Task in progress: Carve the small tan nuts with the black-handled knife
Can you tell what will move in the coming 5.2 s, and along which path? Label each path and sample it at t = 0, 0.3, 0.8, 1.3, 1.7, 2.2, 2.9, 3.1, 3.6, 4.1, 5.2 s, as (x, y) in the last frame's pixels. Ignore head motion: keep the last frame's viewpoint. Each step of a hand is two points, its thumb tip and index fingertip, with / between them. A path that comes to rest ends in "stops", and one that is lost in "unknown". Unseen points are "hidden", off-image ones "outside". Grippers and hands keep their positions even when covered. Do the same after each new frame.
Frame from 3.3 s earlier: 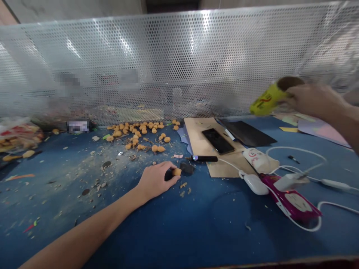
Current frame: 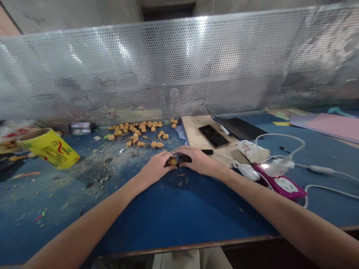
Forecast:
left hand: (177, 167)/(176, 160) (181, 167)/(174, 164) (181, 163)/(175, 162) (180, 165)/(173, 166) (181, 166)/(173, 169) (181, 166)/(171, 170) (182, 166)/(176, 164) stops
right hand: (180, 163)/(173, 152) (181, 160)/(178, 161) (181, 156)/(177, 147) (180, 156)/(177, 154) (179, 157)/(175, 156) stops

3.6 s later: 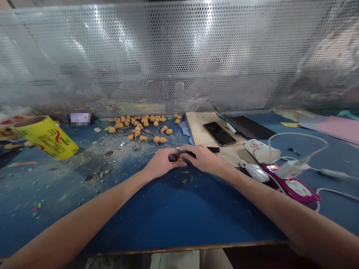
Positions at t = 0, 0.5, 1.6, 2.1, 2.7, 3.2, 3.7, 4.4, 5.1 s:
right hand: (185, 153)/(180, 155) (185, 155)/(181, 157) (185, 154)/(182, 156) (186, 155)/(183, 157) (185, 153)/(183, 156) (185, 154)/(182, 155) (185, 153)/(185, 150) (182, 153)/(183, 151) (182, 154)/(182, 152)

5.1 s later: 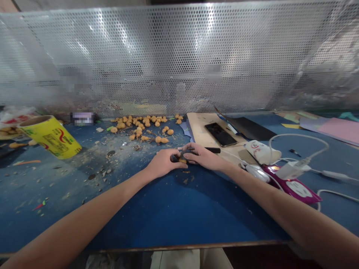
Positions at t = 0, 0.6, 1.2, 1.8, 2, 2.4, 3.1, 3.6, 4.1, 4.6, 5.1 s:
small tan gourd-shaped nut: (182, 160) (183, 160) (182, 160) (182, 161) (182, 160) (183, 160) (183, 158) (178, 158) (174, 159) (176, 163) (176, 164)
small black sandpaper piece: (190, 151) (190, 152) (193, 152) (193, 158) (193, 158) (189, 160) (190, 158) (190, 151) (192, 151) (191, 155) (191, 150)
left hand: (189, 165)/(179, 163) (189, 166)/(179, 163) (189, 166)/(181, 162) (189, 166)/(181, 162) (189, 165)/(181, 162) (189, 164)/(182, 161) (189, 163)/(184, 160) (184, 162)/(176, 159) (182, 160)/(169, 162) (181, 166)/(169, 165) (185, 168)/(169, 162)
right hand: (184, 154)/(183, 152) (184, 154)/(183, 153) (188, 155)/(183, 152) (190, 159)/(180, 156) (190, 158)/(179, 156) (189, 159)/(180, 159) (190, 159)/(183, 159) (188, 152)/(183, 145) (189, 152)/(183, 144) (187, 156)/(183, 157) (188, 151)/(187, 151)

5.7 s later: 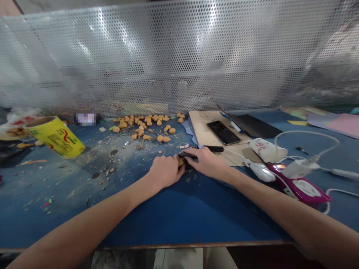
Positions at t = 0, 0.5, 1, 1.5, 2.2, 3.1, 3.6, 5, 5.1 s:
right hand: (189, 157)/(179, 155) (188, 156)/(179, 140) (189, 157)/(182, 133) (193, 157)/(180, 137) (193, 156)/(181, 136) (194, 156)/(185, 132) unknown

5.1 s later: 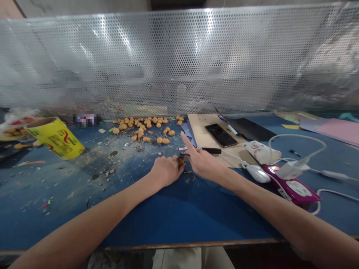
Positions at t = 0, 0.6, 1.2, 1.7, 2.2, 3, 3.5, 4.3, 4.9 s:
right hand: (192, 158)/(182, 137) (191, 157)/(185, 134) (188, 155)/(185, 133) (189, 156)/(186, 133) (188, 157)/(186, 134) (190, 156)/(184, 133) (189, 155)/(187, 132) (188, 154)/(188, 130) (192, 157)/(180, 139)

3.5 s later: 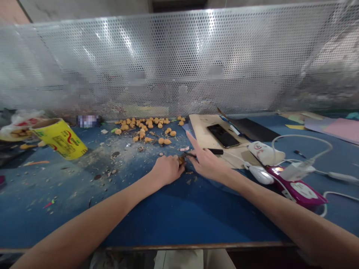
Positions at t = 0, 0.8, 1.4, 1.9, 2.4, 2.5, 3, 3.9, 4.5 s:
small tan gourd-shaped nut: (181, 161) (181, 161) (182, 161) (182, 161) (181, 161) (182, 161) (180, 154) stops
left hand: (183, 165)/(175, 165) (183, 165)/(176, 165) (184, 165)/(175, 163) (183, 164)/(175, 163) (183, 165)/(176, 164) (183, 164)/(176, 164) (181, 157)/(175, 153) (179, 156)/(177, 150) (178, 143)/(179, 158)
right hand: (190, 155)/(189, 132) (190, 155)/(189, 131) (193, 157)/(181, 139) (193, 157)/(181, 139) (192, 158)/(181, 140) (191, 157)/(181, 138) (184, 156)/(175, 148) (180, 157)/(177, 146) (186, 158)/(176, 142)

